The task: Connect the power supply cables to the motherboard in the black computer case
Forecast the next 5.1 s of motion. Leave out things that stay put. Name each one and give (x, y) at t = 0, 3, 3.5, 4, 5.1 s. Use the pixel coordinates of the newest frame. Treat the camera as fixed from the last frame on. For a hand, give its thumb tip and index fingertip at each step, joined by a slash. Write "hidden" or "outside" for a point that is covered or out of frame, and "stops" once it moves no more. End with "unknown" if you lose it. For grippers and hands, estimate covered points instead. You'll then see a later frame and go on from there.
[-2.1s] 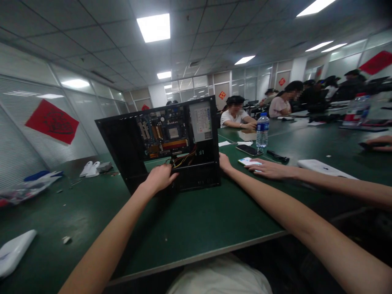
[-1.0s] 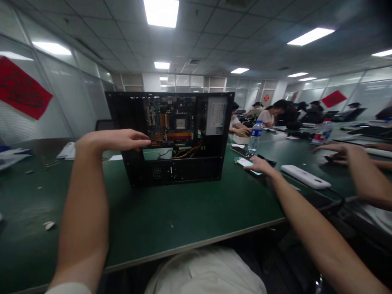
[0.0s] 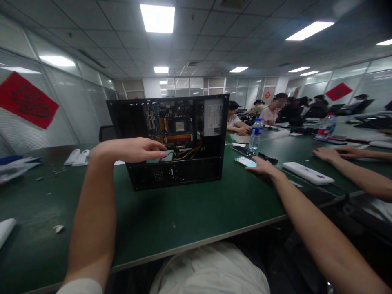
multicolored power supply cable bundle: (186, 153) (186, 153) (186, 153) (183, 153) (177, 141)
left hand: (166, 155)/(165, 149) (115, 117)/(120, 128) (123, 139)/(114, 141) (169, 161)/(163, 167) (164, 125)/(167, 124)

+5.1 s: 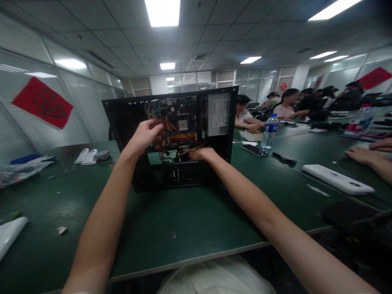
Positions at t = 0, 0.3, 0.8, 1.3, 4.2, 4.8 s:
multicolored power supply cable bundle: (180, 143) (176, 154) (183, 142) (187, 136) (186, 158) (193, 163)
left hand: (164, 126)/(168, 125) (168, 139)/(167, 140) (176, 152)/(179, 143) (178, 144)/(181, 139) (182, 132)/(181, 134) (190, 147)/(192, 148)

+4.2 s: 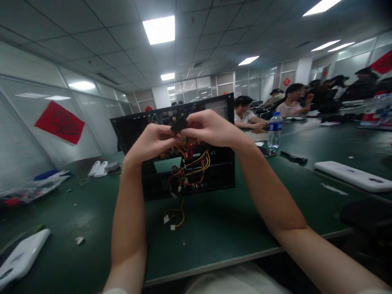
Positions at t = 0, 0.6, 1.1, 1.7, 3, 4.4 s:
multicolored power supply cable bundle: (189, 166) (193, 170) (192, 170) (189, 170) (190, 174) (190, 173)
left hand: (183, 142)/(182, 143) (192, 155)/(194, 156) (193, 153)/(191, 158) (180, 148)/(176, 156) (186, 159)/(185, 163) (186, 158)/(184, 160)
right hand: (181, 135)/(185, 136) (195, 146)/(208, 149) (191, 140)/(199, 145) (176, 137)/(181, 145) (192, 153)/(194, 160) (189, 155)/(193, 158)

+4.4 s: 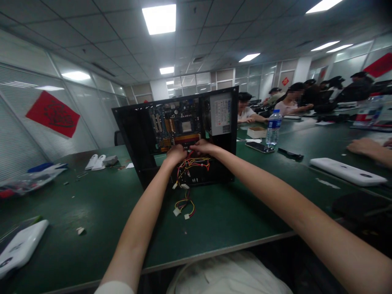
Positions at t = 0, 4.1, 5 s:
right hand: (189, 149)/(193, 152) (185, 146)/(184, 149) (186, 145)/(185, 147)

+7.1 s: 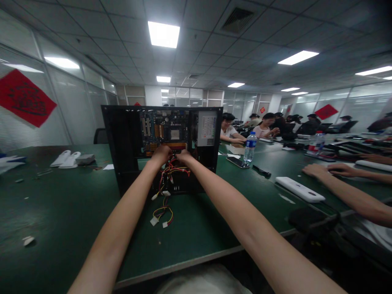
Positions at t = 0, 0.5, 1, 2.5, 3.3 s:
multicolored power supply cable bundle: (171, 173) (174, 173) (173, 173) (169, 159) (157, 139)
left hand: (172, 156)/(173, 157) (170, 158)/(173, 159) (170, 157)/(173, 159) (166, 154)/(161, 156) (156, 127)/(154, 125)

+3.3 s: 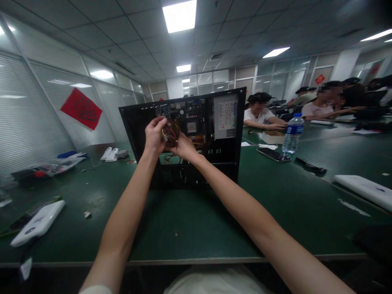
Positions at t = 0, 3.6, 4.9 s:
black computer case: (184, 140) (115, 160) (157, 151)
multicolored power supply cable bundle: (171, 133) hidden (165, 159)
right hand: (166, 149)/(172, 135) (148, 177)/(152, 170) (201, 148)/(196, 160)

